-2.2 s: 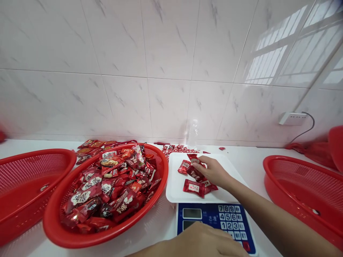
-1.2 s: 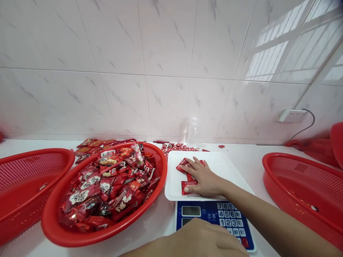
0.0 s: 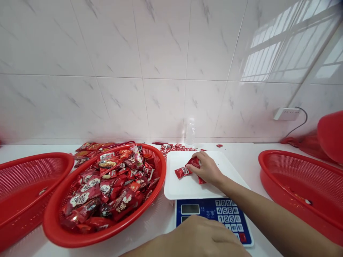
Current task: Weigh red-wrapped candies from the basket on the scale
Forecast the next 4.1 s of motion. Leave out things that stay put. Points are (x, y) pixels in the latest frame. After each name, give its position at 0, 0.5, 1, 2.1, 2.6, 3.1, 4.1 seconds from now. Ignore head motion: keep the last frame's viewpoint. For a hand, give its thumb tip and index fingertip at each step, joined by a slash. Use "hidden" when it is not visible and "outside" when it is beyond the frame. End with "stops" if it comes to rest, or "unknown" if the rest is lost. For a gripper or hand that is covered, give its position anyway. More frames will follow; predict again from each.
handful of red-wrapped candies: (196, 166) (218, 166) (230, 173) hidden hidden hidden hidden
small red candy with white label: (182, 172) (182, 172) (182, 172) (182, 172) (182, 172) (182, 172) (172, 173)
dark red candy packet: hidden (211, 196) (193, 180) (176, 182) (176, 185) (175, 186) (162, 196)
left hand: outside (216, 196)/(215, 190) (198, 177)/(200, 169) (169, 165)/(164, 153) (170, 169)/(169, 159) (168, 169)/(167, 159) (154, 178)/(151, 165)
right hand: (188, 165)/(192, 161) (215, 146)/(214, 154) (229, 151)/(227, 159) unknown

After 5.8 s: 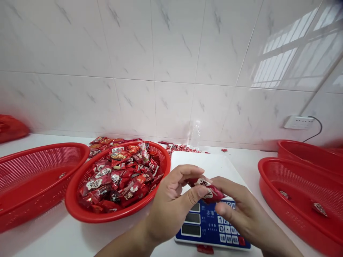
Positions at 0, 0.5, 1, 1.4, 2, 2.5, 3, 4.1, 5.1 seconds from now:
dark red candy packet: (207, 190) (204, 187) (200, 175) (205, 177) (209, 183) (211, 185) (213, 185) stops
left hand: (204, 189)/(202, 174) (198, 178)/(197, 185) (208, 189)/(198, 163) (201, 189)/(200, 170) (206, 194)/(207, 170) (208, 198)/(210, 188) (208, 198)/(208, 193) (208, 197)/(200, 198) (214, 202)/(205, 200)
right hand: (213, 203)/(209, 200) (205, 193)/(215, 207) (216, 182)/(203, 165) (216, 189)/(206, 170) (211, 193)/(210, 202) (212, 194)/(212, 204) (212, 194)/(213, 204) stops

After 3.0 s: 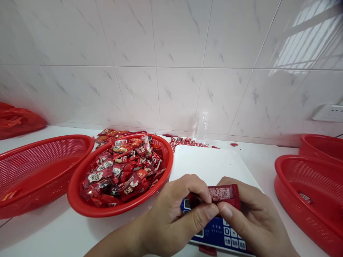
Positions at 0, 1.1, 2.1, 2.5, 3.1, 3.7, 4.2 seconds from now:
dark red candy packet: (217, 195) (219, 196) (220, 197) (218, 188) (209, 163) (204, 169) (204, 169)
left hand: (210, 211)/(209, 207) (210, 210)/(199, 213) (217, 220)/(206, 217) (217, 220)/(209, 209) (209, 203)/(210, 198) (179, 202)/(178, 179) (172, 208)/(172, 184)
right hand: (216, 206)/(216, 217) (215, 206)/(216, 216) (218, 208)/(219, 218) (218, 196)/(220, 206) (216, 169)/(221, 178) (209, 170)/(206, 173) (207, 171)/(205, 175)

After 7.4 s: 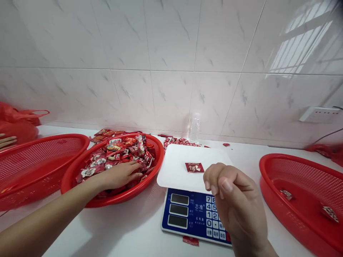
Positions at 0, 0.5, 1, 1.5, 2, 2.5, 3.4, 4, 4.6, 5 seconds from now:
dark red candy packet with white patch: hidden hidden hidden (173, 177) (192, 191) (185, 166) (182, 166) (184, 167) (179, 169) (179, 169)
small red candy packet: hidden hidden hidden hidden hidden hidden hidden (144, 144) (171, 153) (187, 157)
right hand: (220, 180)/(222, 198) (197, 183)/(201, 191) (197, 179)/(198, 191) (195, 188)/(196, 195) (203, 189)/(204, 187) (191, 169)/(193, 174) (189, 172)/(184, 166) (194, 171)/(187, 165) (206, 163)/(203, 157) (204, 171)/(200, 165)

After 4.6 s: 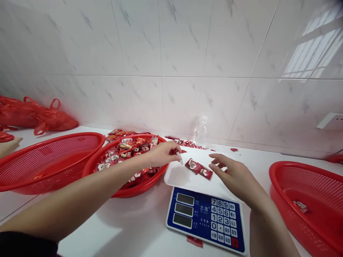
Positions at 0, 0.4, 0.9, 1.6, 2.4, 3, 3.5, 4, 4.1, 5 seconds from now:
dark red candy packet: (205, 172) (205, 172) (205, 172) (205, 172) (205, 172) (205, 172) (205, 172) (200, 173) (199, 173) (192, 176)
small red candy packet: (180, 151) (193, 156) (192, 161) (195, 163) stops
red and cream candy packet: hidden hidden hidden hidden hidden (161, 138) (189, 149) (191, 150) (187, 144) (186, 154)
left hand: (181, 159)/(181, 156) (198, 175)/(198, 162) (201, 172)/(198, 154) (163, 156)/(163, 157) (156, 164)/(159, 161) (163, 144)/(164, 142) (194, 157)/(193, 151) (198, 156)/(194, 155) (194, 149)/(193, 147) (172, 193)/(176, 186)
right hand: (212, 164)/(209, 158) (210, 172)/(206, 167) (207, 173)/(204, 165) (212, 167)/(209, 159) (208, 170)/(206, 162) (207, 169)/(205, 160) (207, 170)/(203, 161) (205, 171)/(199, 171) (207, 169)/(201, 172) (208, 166)/(203, 162)

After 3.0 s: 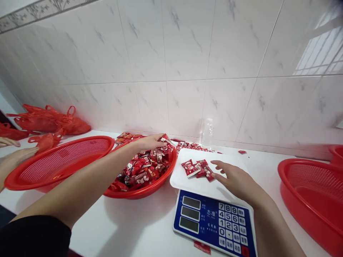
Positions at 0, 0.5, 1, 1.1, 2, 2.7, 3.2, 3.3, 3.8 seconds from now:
dark red candy packet: (209, 173) (209, 173) (206, 175) (205, 175) (198, 178) (206, 169) (307, 181) (318, 192) hidden
red and cream candy packet: (167, 140) (194, 151) (197, 152) (193, 146) (192, 156) (192, 156) (192, 156) (192, 156) hidden
left hand: (168, 146)/(170, 144) (199, 159)/(198, 153) (203, 158)/(199, 157) (199, 151)/(198, 149) (178, 194)/(181, 188) (178, 202)/(181, 192) (178, 201)/(182, 194) stops
right hand: (213, 171)/(211, 163) (213, 172)/(209, 163) (211, 173)/(205, 173) (214, 171)/(208, 174) (214, 168)/(209, 164) (208, 175)/(202, 161) (302, 181)/(301, 173) (308, 185)/(312, 175) (182, 170)/(187, 153)

